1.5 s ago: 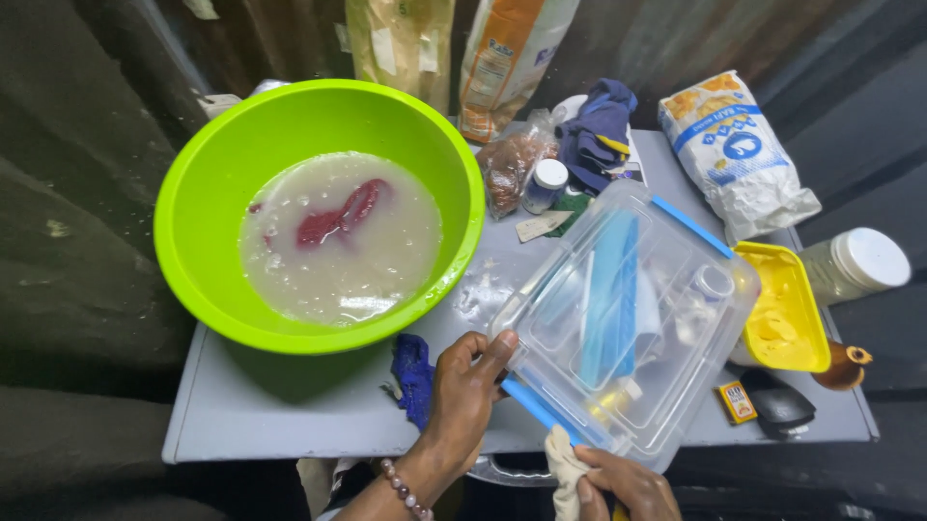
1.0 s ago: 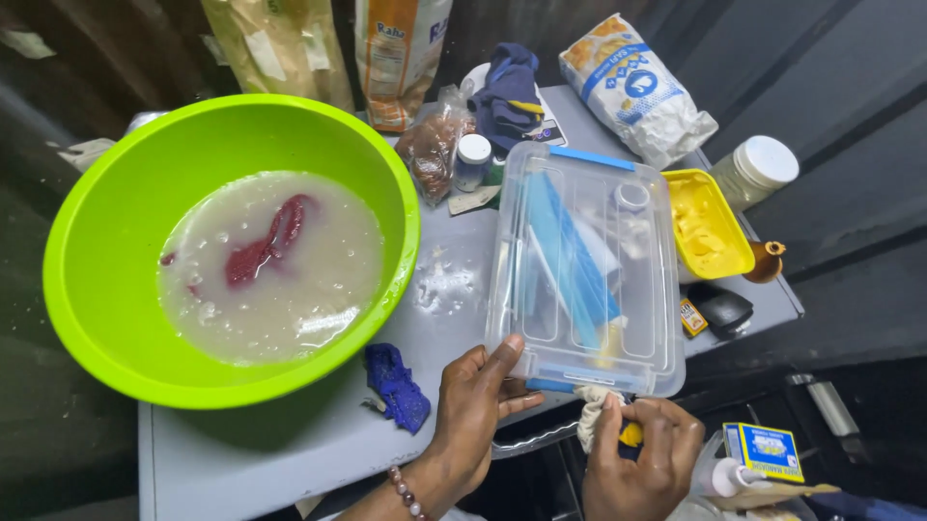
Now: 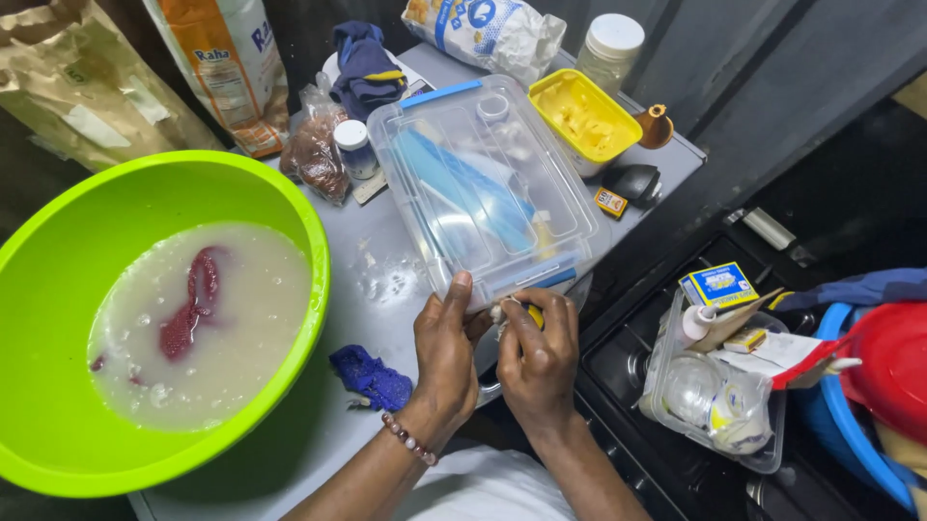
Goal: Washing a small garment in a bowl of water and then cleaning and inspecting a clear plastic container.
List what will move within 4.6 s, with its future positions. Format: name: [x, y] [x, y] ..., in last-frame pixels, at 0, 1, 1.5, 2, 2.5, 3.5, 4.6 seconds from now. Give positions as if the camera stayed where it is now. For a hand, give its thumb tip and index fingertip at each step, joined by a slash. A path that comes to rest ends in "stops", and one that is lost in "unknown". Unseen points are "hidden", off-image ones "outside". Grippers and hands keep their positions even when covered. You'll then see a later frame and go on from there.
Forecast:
navy, cream and yellow cloth: [517, 316] [545, 310] [519, 346] [519, 331] [513, 333] [580, 297] [605, 323]
left hand: [466, 274]/[474, 292] [469, 275]/[478, 283] [475, 271]/[471, 293] [473, 270]/[465, 287] [472, 272]/[454, 296] [487, 270]/[489, 288] [465, 275]/[464, 292]
right hand: [521, 312]/[501, 302] [520, 303]/[553, 274] [548, 307]/[542, 308] [541, 285]/[541, 288] [533, 285]/[549, 300] [619, 257]/[626, 269] [578, 285]/[589, 237]

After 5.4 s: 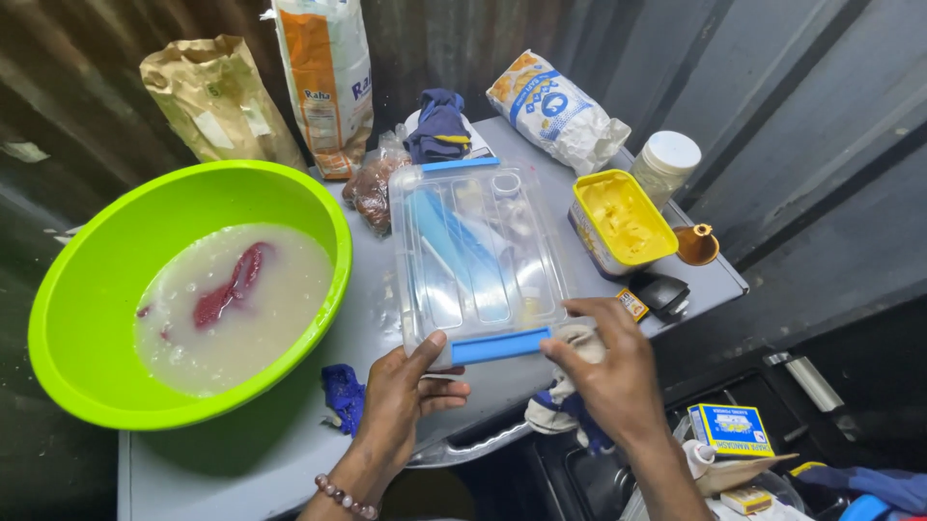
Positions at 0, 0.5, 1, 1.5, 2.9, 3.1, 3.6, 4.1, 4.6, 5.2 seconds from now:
clear plastic container with blue latches: [475, 260] [479, 258] [473, 255] [474, 254] [466, 256] [465, 255] [465, 258] [446, 279] [461, 295] [474, 299]
navy, cream and yellow cloth: [571, 388] [485, 342] [545, 354] [463, 367] [533, 404] [568, 385] [497, 338] [612, 326] [503, 298] [586, 281]
left hand: [442, 333]/[448, 352] [441, 329]/[457, 336] [442, 330]/[410, 365] [447, 332]/[453, 342] [439, 331]/[423, 359] [435, 329]/[405, 358] [439, 334]/[448, 334] [365, 327]/[370, 336] [378, 329]/[365, 332] [380, 276]/[368, 256]
right hand: [544, 342]/[561, 306] [469, 375]/[450, 340] [564, 375]/[535, 342] [458, 383]/[462, 345] [560, 359]/[579, 356] [596, 320]/[612, 316] [471, 372]/[450, 346] [682, 267]/[680, 251] [480, 350]/[479, 332] [597, 281]/[601, 265]

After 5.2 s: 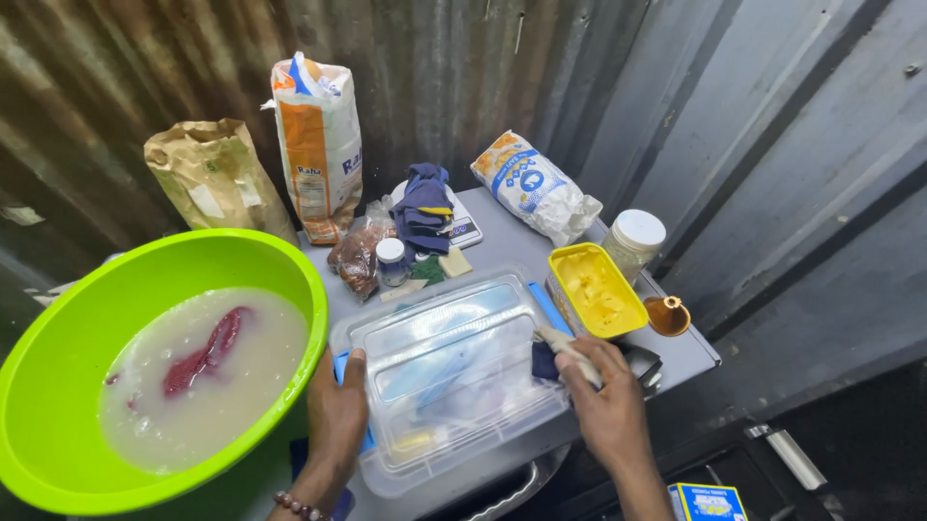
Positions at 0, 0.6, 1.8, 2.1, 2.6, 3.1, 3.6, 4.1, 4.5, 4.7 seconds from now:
clear plastic container with blue latches: [449, 376] [462, 357] [452, 352] [458, 345] [449, 340] [460, 332] [469, 333] [461, 332] [467, 331] [471, 328]
navy, cream and yellow cloth: [559, 359] [600, 432] [561, 481] [561, 487] [551, 355] [531, 401] [514, 417] [499, 400] [542, 381] [546, 394]
left hand: [357, 353]/[347, 330] [395, 371]/[407, 323] [530, 434]/[534, 420] [520, 427]/[523, 417] [480, 441]/[486, 453] [471, 425]/[481, 442] [462, 418]/[490, 417] [460, 421]/[479, 422] [449, 413]/[466, 435] [450, 411]/[468, 429]
right hand: [569, 360]/[574, 343] [613, 412]/[603, 404] [546, 384]/[567, 423] [560, 409]/[549, 433] [560, 377]/[554, 342] [521, 443]/[494, 404] [533, 459]/[499, 425] [510, 436]/[486, 403] [550, 410]/[540, 365] [553, 413]/[548, 369]

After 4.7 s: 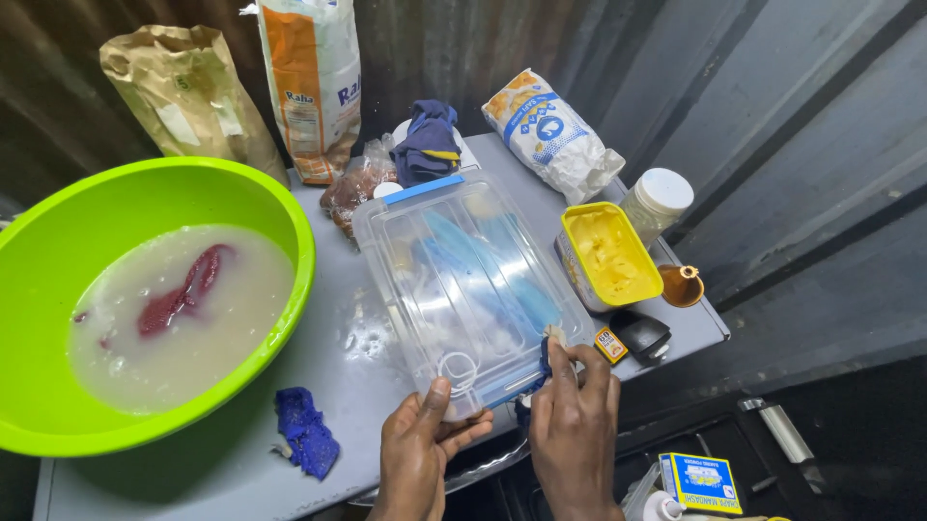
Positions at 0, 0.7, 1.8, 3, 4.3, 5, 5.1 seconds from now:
clear plastic container with blue latches: [471, 289] [470, 291] [472, 294] [468, 295] [451, 291] stops
navy, cream and yellow cloth: [546, 365] [568, 398] [565, 469] [517, 427] [537, 387] [518, 394] [515, 395]
left hand: [442, 376]/[460, 394] [446, 375]/[447, 408] [434, 369]/[457, 387] [461, 386]/[464, 384] [456, 372]/[475, 371] [460, 369]/[473, 383] [458, 371]/[467, 384]
right hand: [552, 384]/[551, 338] [588, 384]/[581, 342] [588, 399]/[573, 382] [545, 372]/[553, 404] [580, 349]/[580, 359] [485, 429]/[478, 394] [500, 419]/[481, 393]

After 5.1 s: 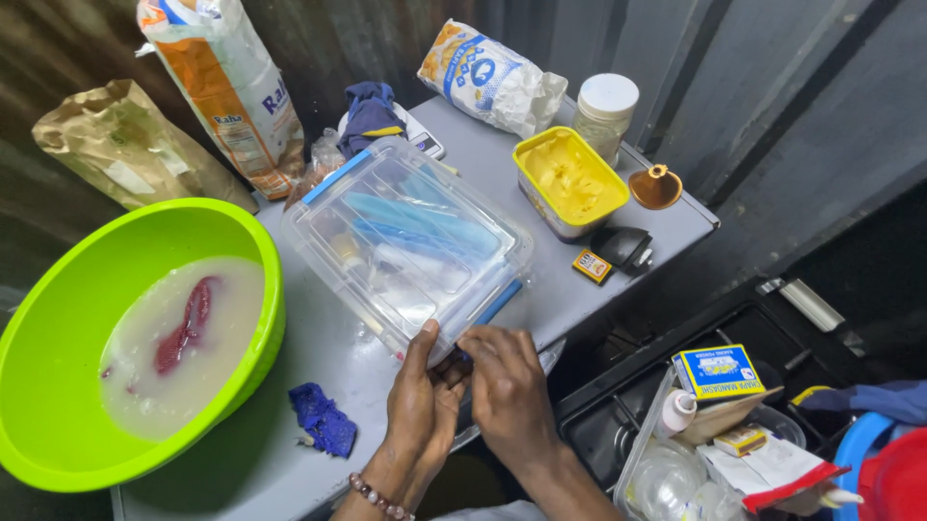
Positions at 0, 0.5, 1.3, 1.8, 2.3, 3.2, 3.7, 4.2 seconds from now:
navy, cream and yellow cloth: [499, 333] [474, 342] [538, 350] [494, 387] [465, 373] [489, 407] [475, 353] [495, 319]
left hand: [433, 324]/[447, 334] [437, 321]/[457, 328] [430, 319]/[439, 343] [418, 324]/[451, 326] [420, 326]/[437, 323] [429, 328]/[454, 332] [419, 330]/[430, 326] [416, 328]/[439, 325]
right hand: [484, 357]/[459, 338] [487, 345]/[473, 331] [484, 354]/[465, 353] [516, 338]/[510, 327] [484, 311]/[495, 325] [488, 352]/[501, 351] [482, 316]/[489, 308] [507, 276]/[503, 268]

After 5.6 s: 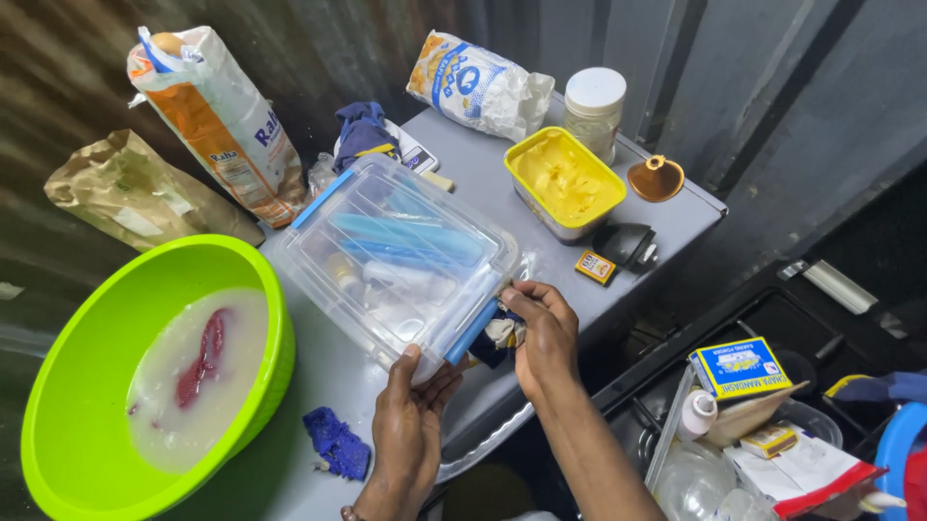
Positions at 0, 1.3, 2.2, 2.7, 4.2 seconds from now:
clear plastic container with blue latches: [397, 268] [401, 265] [394, 267] [389, 264] [367, 267]
navy, cream and yellow cloth: [498, 333] [510, 333] [474, 359] hidden [501, 355]
left hand: [413, 349]/[439, 344] [413, 349]/[442, 342] [414, 349]/[446, 359] [409, 351]/[436, 362] [454, 366]/[424, 326]
right hand: [505, 294]/[517, 287] [516, 300]/[517, 288] [466, 330]/[478, 317] [466, 315]/[450, 300] [447, 319]/[444, 311]

